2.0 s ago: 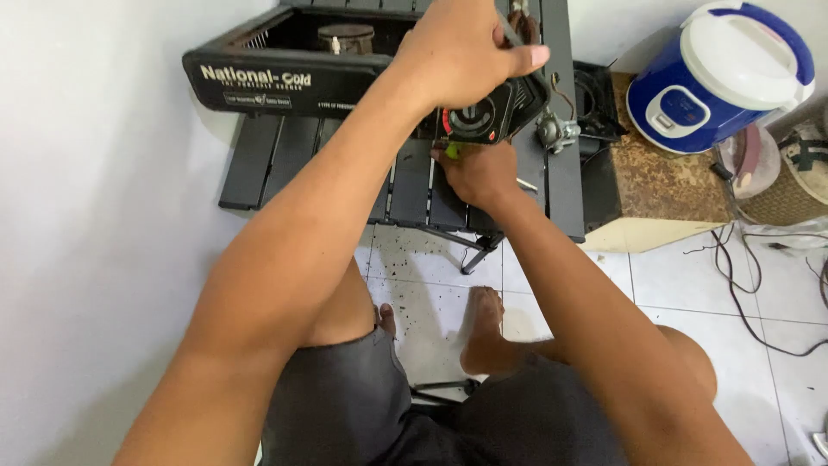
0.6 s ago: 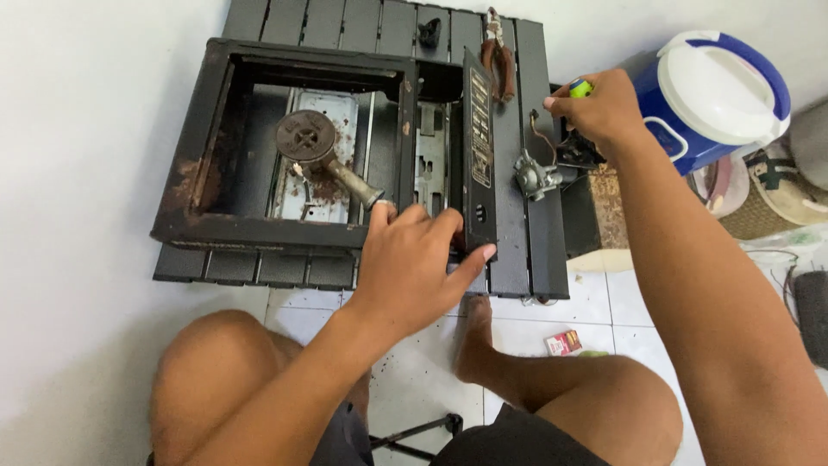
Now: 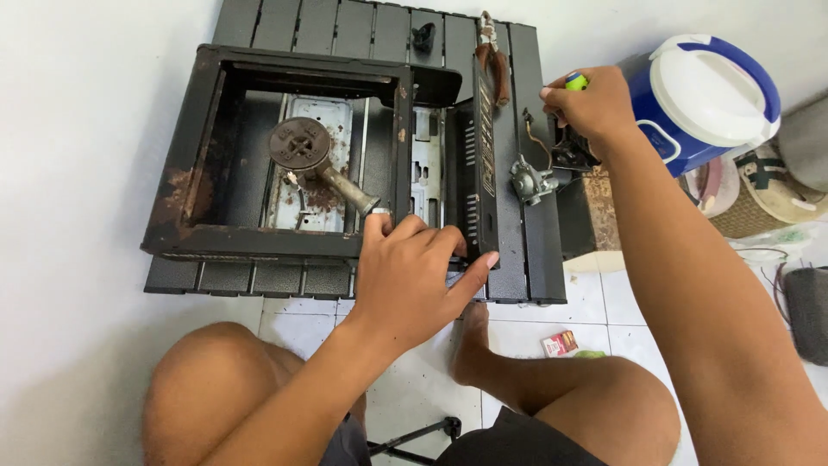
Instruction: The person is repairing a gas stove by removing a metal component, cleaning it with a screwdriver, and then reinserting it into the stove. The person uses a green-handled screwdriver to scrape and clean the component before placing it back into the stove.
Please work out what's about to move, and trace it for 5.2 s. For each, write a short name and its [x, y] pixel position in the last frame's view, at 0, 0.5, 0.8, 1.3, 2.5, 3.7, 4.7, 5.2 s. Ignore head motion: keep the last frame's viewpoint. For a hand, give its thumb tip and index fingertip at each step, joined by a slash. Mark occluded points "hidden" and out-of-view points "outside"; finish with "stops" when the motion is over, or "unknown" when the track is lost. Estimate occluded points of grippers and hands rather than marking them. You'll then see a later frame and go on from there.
green-handled screwdriver: [574, 84] [552, 179] [574, 173] [631, 199] [501, 224] [491, 199] [522, 193] [514, 197]
metal gas valve with copper tube: [530, 181] [522, 176] [538, 168] [610, 144] [445, 186] [431, 174] [459, 145] [458, 156]
left hand: [491, 256]/[452, 262] [509, 247]/[459, 243] [517, 251]/[475, 256] [527, 260]/[472, 255] [377, 186]/[383, 184] [438, 209]/[418, 155] [415, 153]/[392, 139] [404, 165]/[390, 148]
right hand: [542, 94]/[547, 99] [512, 197]/[541, 165] [528, 178]/[543, 167] [607, 147]/[604, 136] [441, 197]/[458, 181] [428, 193]/[451, 170] [481, 150]/[483, 129] [461, 174]/[462, 135]

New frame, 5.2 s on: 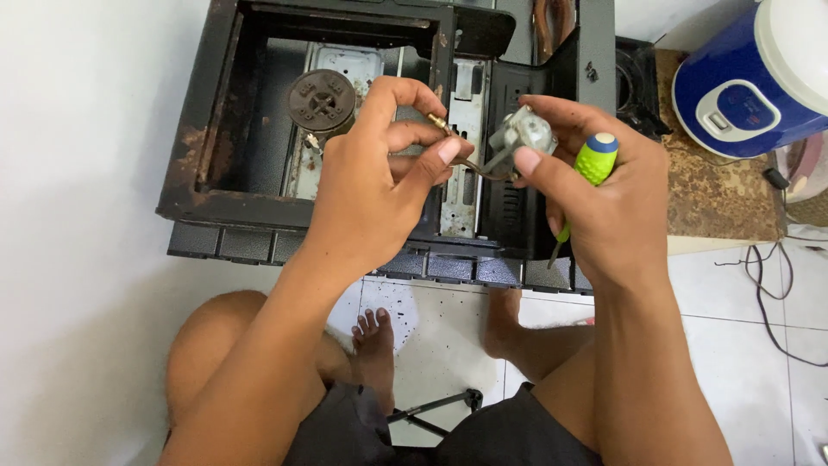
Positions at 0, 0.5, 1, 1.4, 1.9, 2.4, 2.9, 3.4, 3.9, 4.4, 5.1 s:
green-handled screwdriver: [582, 185] [566, 193] [554, 204] [533, 204] [524, 222] [519, 216] [525, 214] [529, 206] [555, 208] [546, 204] [538, 225]
metal gas valve with copper tube: [524, 137] [497, 171] [498, 190] [491, 194] [488, 211] [487, 218] [500, 222] [508, 217] [530, 218] [530, 216] [516, 234]
left hand: [450, 142]/[434, 120] [450, 147]/[441, 116] [439, 130]/[436, 101] [393, 84]/[391, 71] [464, 100]/[411, 123] [458, 103]/[413, 118] [488, 121]/[426, 95] [462, 136]/[431, 154] [401, 201]/[419, 171] [412, 204]/[433, 176] [400, 212]/[419, 187]
right hand: [518, 154]/[522, 105] [497, 199]/[494, 146] [498, 217]/[486, 167] [493, 219]/[480, 169] [498, 234]/[471, 180] [509, 243]/[470, 197] [522, 244]/[479, 207] [526, 238]/[489, 203] [547, 236]/[506, 210] [549, 237]/[514, 207] [536, 247]/[494, 228]

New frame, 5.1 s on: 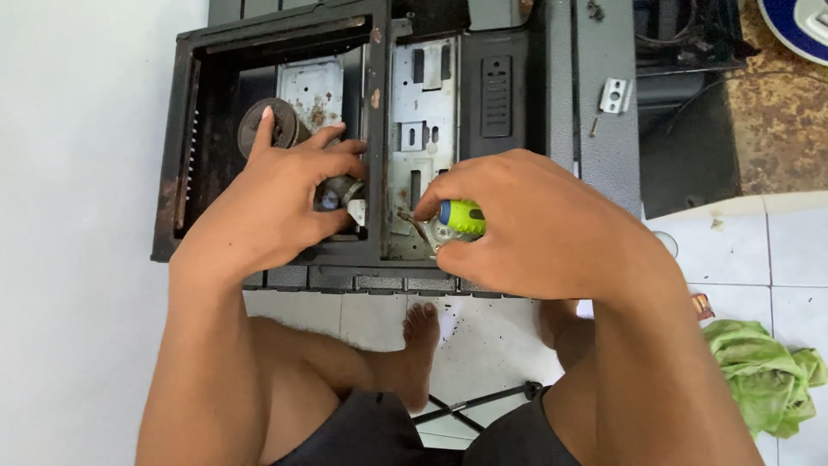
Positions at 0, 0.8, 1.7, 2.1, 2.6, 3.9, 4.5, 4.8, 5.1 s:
green-handled screwdriver: [466, 217] [444, 221] [435, 209] [451, 200] [419, 209] [401, 211] [401, 206] [394, 211] [400, 213]
metal gas valve with copper tube: [441, 230] [410, 228] [401, 218] [419, 218] [385, 225] [372, 236] [367, 225] [356, 224] [355, 227]
left hand: [337, 218]/[357, 189] [338, 225]/[359, 201] [333, 214]/[349, 179] [291, 199]/[328, 208] [310, 208]/[326, 208] [322, 180]/[295, 196] [288, 218]/[284, 216] [319, 294]/[297, 219] [316, 300]/[297, 219]
right hand: [453, 245]/[427, 224] [427, 245]/[393, 210] [419, 236]/[390, 209] [442, 236]/[407, 211] [408, 243]/[367, 221] [392, 247]/[367, 239] [385, 245]/[355, 213] [378, 251]/[344, 206] [376, 253]/[344, 211]

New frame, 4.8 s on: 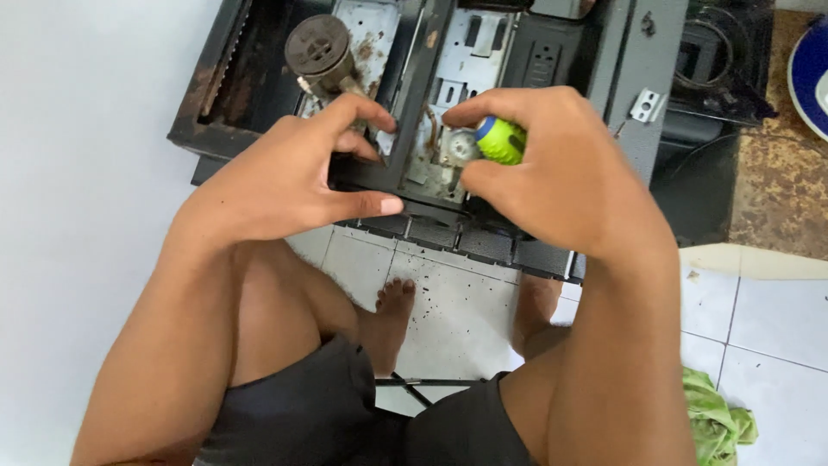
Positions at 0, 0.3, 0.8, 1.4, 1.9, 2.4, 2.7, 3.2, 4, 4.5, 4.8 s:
green-handled screwdriver: [503, 142] [511, 145] [523, 150] [524, 162] [527, 166] [517, 167] [518, 161] [530, 150] [563, 146] [549, 144] [548, 145]
metal gas valve with copper tube: [461, 146] [458, 149] [472, 155] [472, 165] [479, 178] [476, 185] [478, 177] [496, 167] [533, 166] [516, 165] [515, 163]
left hand: [397, 209]/[387, 135] [391, 215]/[387, 135] [394, 223]/[382, 134] [388, 202]/[385, 123] [357, 135]/[375, 104] [383, 160]/[404, 124] [386, 163]/[402, 127] [394, 142]/[410, 121] [392, 124]/[396, 143] [406, 122]/[414, 129] [405, 122]/[409, 132]
right hand: [481, 174]/[446, 130] [477, 177]/[446, 134] [481, 182]/[456, 141] [486, 195]/[457, 150] [503, 200]/[464, 166] [502, 198]/[459, 180] [506, 193]/[461, 167] [518, 182]/[483, 152] [552, 189]/[516, 154] [538, 179]/[499, 155] [537, 176]/[500, 153]

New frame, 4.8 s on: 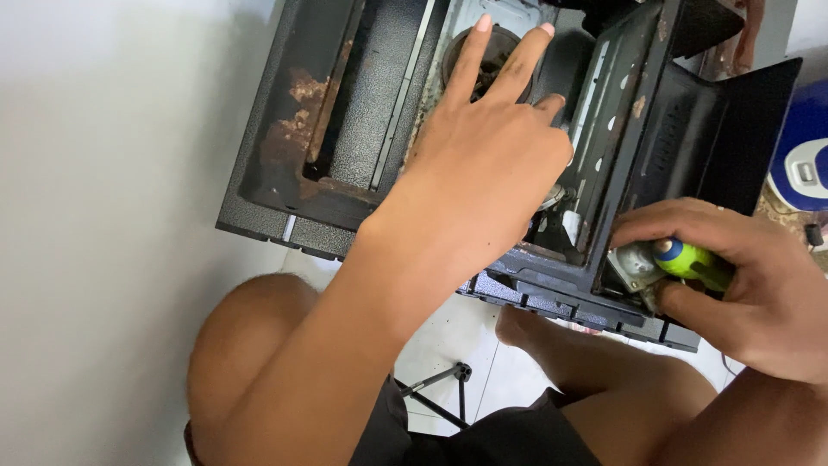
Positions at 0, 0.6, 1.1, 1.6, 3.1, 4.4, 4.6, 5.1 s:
green-handled screwdriver: [695, 264] [705, 260] [701, 223] [695, 214] [718, 220] [664, 196] [677, 198] [731, 202]
metal gas valve with copper tube: [635, 265] [640, 261] [647, 244] [641, 236] [649, 211] [639, 207] [648, 214] [697, 207]
left hand: [498, 187]/[505, 204] [489, 187]/[507, 213] [521, 203]/[516, 204] [558, 191]/[523, 197] [654, 125]/[565, 146] [679, 80]/[568, 147] [633, 127]/[564, 152] [620, 123]/[548, 147]
right hand: [664, 290]/[614, 248] [669, 280]/[625, 235] [688, 251]/[635, 176] [682, 243]/[639, 170] [657, 241]/[655, 162] [676, 227]/[641, 173] [690, 226]/[653, 179] [726, 229]/[699, 190]

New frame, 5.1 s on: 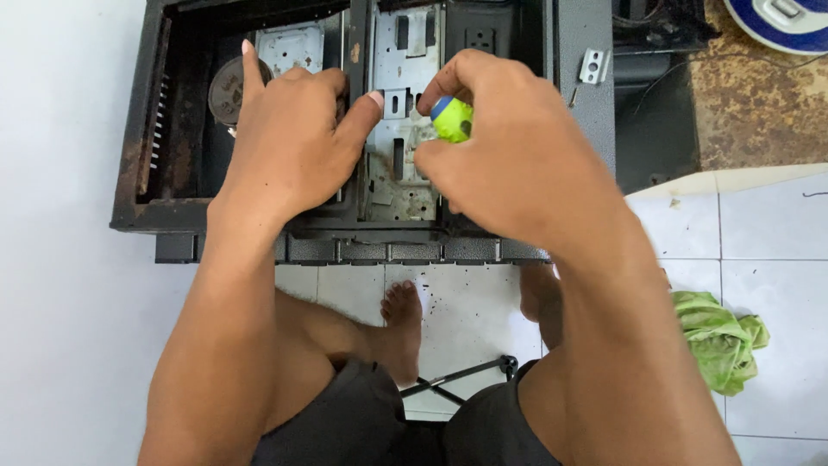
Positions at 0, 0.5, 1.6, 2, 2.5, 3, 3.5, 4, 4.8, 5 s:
black portable gas stove: [317, 104] [317, 104] [317, 104] [317, 104] [317, 104] [317, 104] [317, 104] [317, 104] [331, 130] [337, 133]
green-handled screwdriver: [454, 122] [431, 144] [446, 121] [456, 117] [441, 126] [435, 118] [420, 125] [456, 169] [469, 208] [469, 214]
metal gas valve with copper tube: [422, 140] [407, 170] [408, 171] [412, 166] [406, 184] [402, 180] [389, 182] [394, 167] [400, 192] [401, 192]
left hand: [377, 95]/[328, 140] [381, 96]/[332, 141] [377, 97]/[329, 147] [378, 95]/[331, 146] [378, 102]/[328, 149] [380, 105]/[333, 152] [378, 108]/[329, 154] [376, 104]/[326, 156] [397, 77]/[339, 159] [397, 80]/[360, 149]
right hand: [447, 148]/[432, 122] [426, 169]/[422, 133] [430, 148]/[418, 110] [439, 149]/[431, 109] [424, 156]/[430, 122] [416, 148]/[429, 123] [403, 150]/[410, 130] [417, 145]/[411, 128] [416, 176]/[415, 188] [419, 181]/[410, 175]

